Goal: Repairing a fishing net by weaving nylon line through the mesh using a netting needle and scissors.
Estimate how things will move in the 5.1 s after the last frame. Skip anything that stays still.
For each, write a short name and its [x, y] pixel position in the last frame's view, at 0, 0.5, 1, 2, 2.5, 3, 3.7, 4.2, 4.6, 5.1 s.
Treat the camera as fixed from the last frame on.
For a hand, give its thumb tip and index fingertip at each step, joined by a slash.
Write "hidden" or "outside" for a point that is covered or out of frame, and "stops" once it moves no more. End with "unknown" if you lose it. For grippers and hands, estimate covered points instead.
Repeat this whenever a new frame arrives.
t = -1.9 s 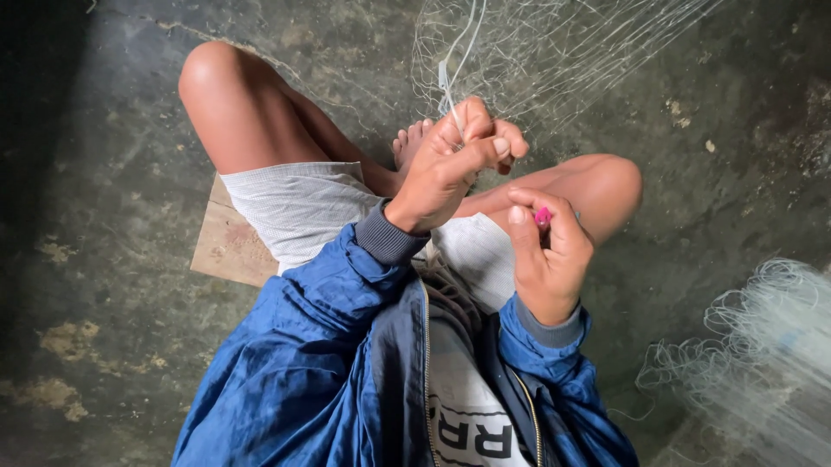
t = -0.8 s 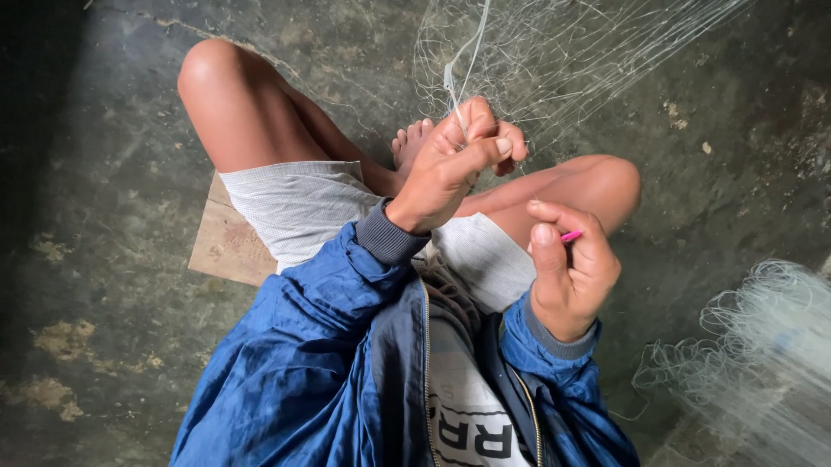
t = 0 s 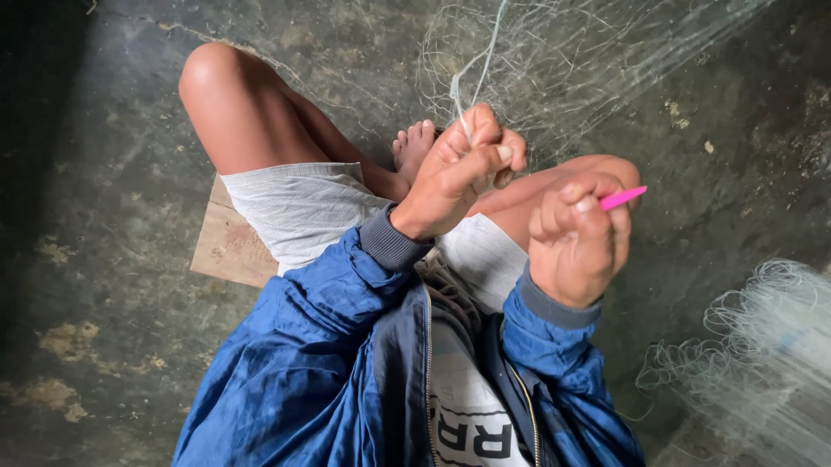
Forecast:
pink netting needle: [615, 200] [541, 140] [578, 175] [579, 133] [538, 152] [443, 241] [545, 155] [538, 231] [594, 188] [586, 205]
nylon fishing net with white edge cord: [532, 65] [505, 48] [534, 62] [509, 48] [537, 53] [514, 45] [523, 50] [519, 52] [510, 57] [513, 57]
left hand: [509, 153]/[483, 145] [475, 121]/[462, 113] [510, 100]/[518, 101] [508, 153]/[484, 139] [521, 160]/[497, 152] [510, 145]/[488, 125] [512, 145]/[495, 123] [516, 143]/[501, 124] [514, 142]/[491, 125] [511, 142]/[486, 128]
right hand: [580, 197]/[564, 193] [521, 140]/[510, 133] [559, 170]/[552, 188] [603, 146]/[593, 123] [542, 164]/[546, 148] [415, 253]/[408, 253] [548, 157]/[541, 138] [522, 292]/[509, 243] [578, 191]/[574, 172] [553, 205]/[541, 195]

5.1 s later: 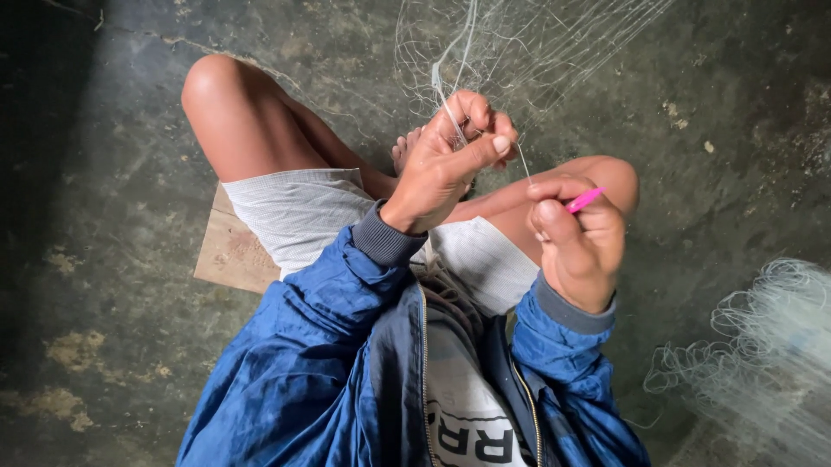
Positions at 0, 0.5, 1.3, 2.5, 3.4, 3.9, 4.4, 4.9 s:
pink netting needle: [580, 202] [610, 191] [634, 179] [534, 153] [546, 167] [542, 159] [581, 188] [561, 228]
nylon fishing net with white edge cord: [504, 58] [511, 61] [521, 63] [515, 62] [527, 64] stops
left hand: [504, 141]/[479, 128] [509, 144]/[491, 124] [519, 148]/[497, 128] [505, 136]/[486, 141] [514, 143]/[478, 152] [515, 143]/[481, 149] [514, 140]/[479, 146] [513, 138]/[477, 144]
right hand: [548, 203]/[536, 194] [571, 209]/[558, 194] [590, 194]/[585, 182] [540, 162]/[545, 139] [557, 166]/[551, 155] [556, 163]/[545, 143] [584, 186]/[571, 181] [559, 217]/[549, 221]

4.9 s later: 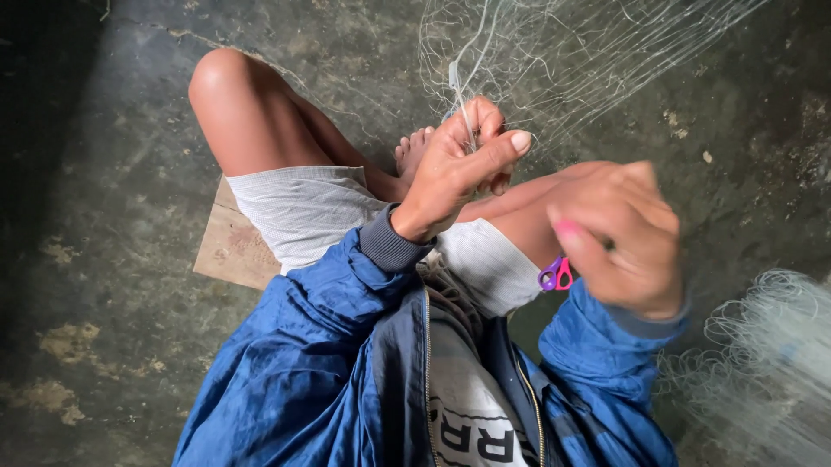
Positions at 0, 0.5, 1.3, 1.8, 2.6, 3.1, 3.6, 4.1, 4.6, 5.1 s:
pink netting needle: [566, 228] [547, 156] [547, 160] [643, 278] [564, 221] [547, 230] [535, 235] [577, 219] [614, 210] [550, 169]
left hand: [522, 138]/[484, 142] [520, 140]/[480, 145] [529, 150]/[496, 150] [524, 154]/[494, 145] [521, 158]/[496, 150] [522, 158]/[490, 151] [537, 163]/[500, 148] [519, 131]/[514, 136] [446, 100]/[475, 80] [427, 130]/[458, 117]
right hand: [565, 217]/[554, 220] [558, 159]/[550, 146] [544, 175]/[563, 151] [711, 337]/[654, 305] [542, 203]/[537, 187] [528, 210]/[517, 200] [524, 212]/[509, 209] [560, 202]/[556, 176] [593, 186]/[589, 170] [531, 177]/[530, 125]

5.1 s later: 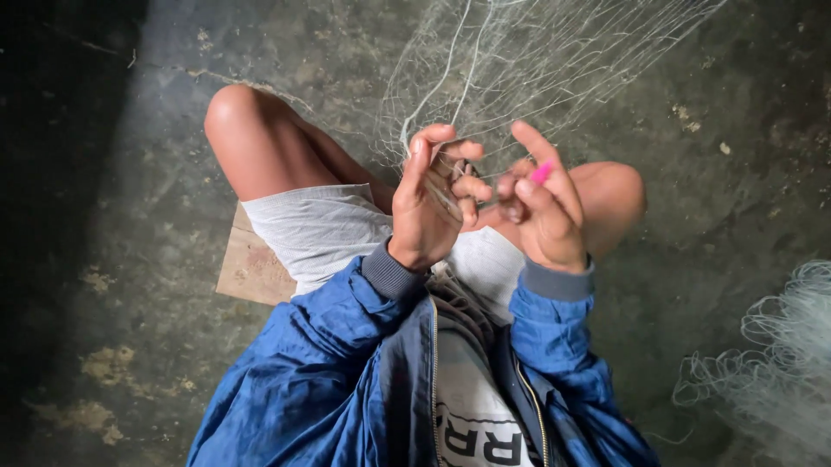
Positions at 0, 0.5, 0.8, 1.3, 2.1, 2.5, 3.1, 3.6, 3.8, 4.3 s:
pink netting needle: [540, 174] [555, 182] [591, 206] [594, 222] [579, 226] [574, 232] [559, 238] [550, 225] [550, 206] [498, 214]
nylon fishing net with white edge cord: [506, 75] [507, 67] [517, 72] [561, 70] [518, 80] [528, 75] [519, 77] [505, 72] stops
left hand: [419, 144]/[448, 130] [407, 127]/[433, 128] [420, 109]/[438, 110] [516, 130]/[553, 96] [406, 111]/[435, 136] [503, 164]/[519, 153] [514, 181]/[480, 162] [508, 170]/[484, 159] [513, 176]/[488, 158] [496, 172]/[482, 152]
right hand: [520, 183]/[519, 132] [532, 194]/[526, 188] [581, 198]/[571, 205] [570, 213]/[559, 215] [548, 213]/[599, 177] [543, 210]/[541, 196] [532, 219]/[526, 205] [534, 203]/[524, 190] [556, 208]/[565, 203] [600, 220]/[611, 209]

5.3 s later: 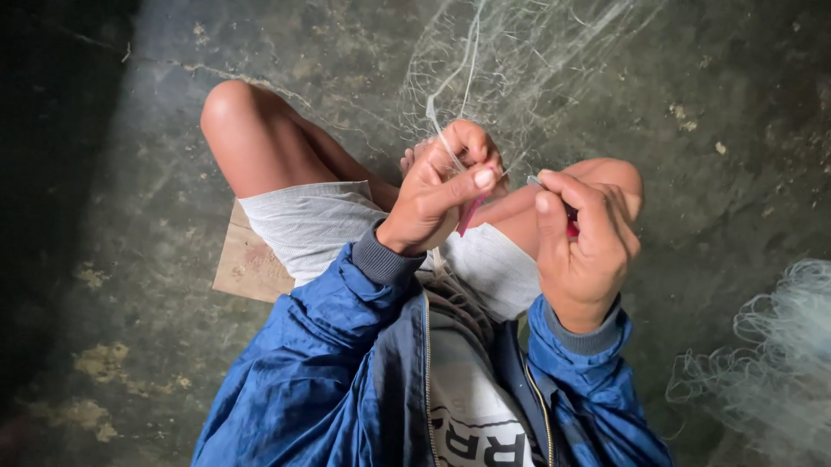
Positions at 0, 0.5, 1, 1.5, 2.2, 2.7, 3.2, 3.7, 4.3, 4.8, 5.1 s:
pink netting needle: [469, 211] [473, 215] [473, 217] [474, 219] [473, 218] [467, 193] [487, 153] [460, 183] [554, 209] [551, 217] hidden
small pink and purple scissors: [566, 215] [567, 201] [563, 202] [558, 197] [554, 191] [573, 198] [496, 199] [441, 221] [526, 222] stops
nylon fishing net with white edge cord: [506, 75] [512, 78] [514, 81] [516, 79] [516, 78] [485, 59] [470, 42] [451, 51] [511, 85] [465, 96] [461, 102]
left hand: [493, 178]/[484, 156] [501, 179]/[492, 157] [501, 178]/[489, 160] [504, 183]/[496, 162] [504, 179]/[494, 161] [479, 158]/[472, 141] [464, 130]/[469, 99] [411, 115]/[420, 93] [416, 91]/[417, 76] [348, 86]/[354, 89] [360, 88]/[358, 92]
right hand: [546, 190]/[545, 175] [532, 174]/[545, 168] [524, 176]/[546, 170] [528, 170]/[543, 158] [533, 170]/[540, 156] [569, 183]/[565, 176] [480, 167]/[489, 152] [477, 156]/[453, 178] [574, 192]/[567, 192] [569, 199]/[563, 197] [561, 203]/[554, 204]

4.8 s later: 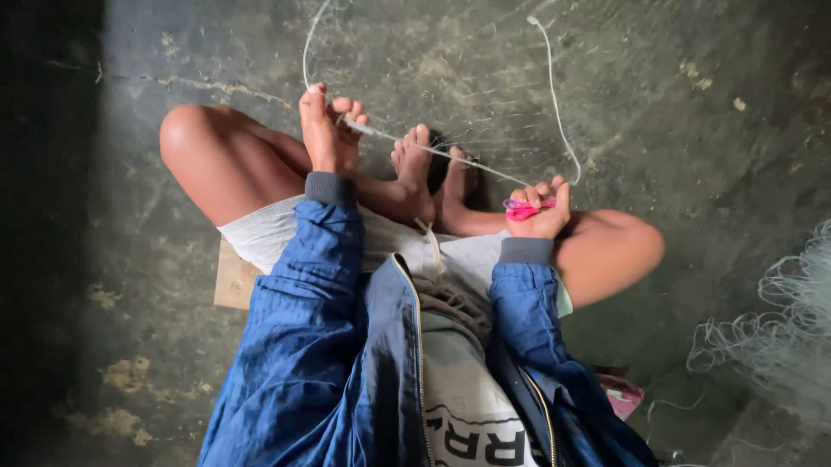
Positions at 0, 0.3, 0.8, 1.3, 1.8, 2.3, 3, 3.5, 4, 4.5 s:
small pink and purple scissors: [522, 209] [521, 204] [515, 203] [514, 201] [479, 193] [473, 183] [460, 190] stops
nylon fishing net with white edge cord: [441, 84] [440, 91] [440, 95] [415, 83] [413, 13] outside outside [376, 5] outside outside
left hand: [315, 88]/[323, 90] [328, 89]/[328, 92] [310, 96]/[314, 97] [295, 90]/[298, 90] [242, 67]/[247, 76] [195, 63]/[188, 65] [167, 77]/[165, 78] [169, 77]/[161, 75] [169, 78]/[164, 76] [175, 82]/[172, 79]
right hand: [565, 182]/[558, 181] [558, 185]/[550, 188] [551, 178]/[540, 182] [549, 173]/[541, 171] [504, 150]/[493, 152] [498, 137]/[497, 145] [479, 150]/[477, 149] [474, 153]/[473, 154] stops

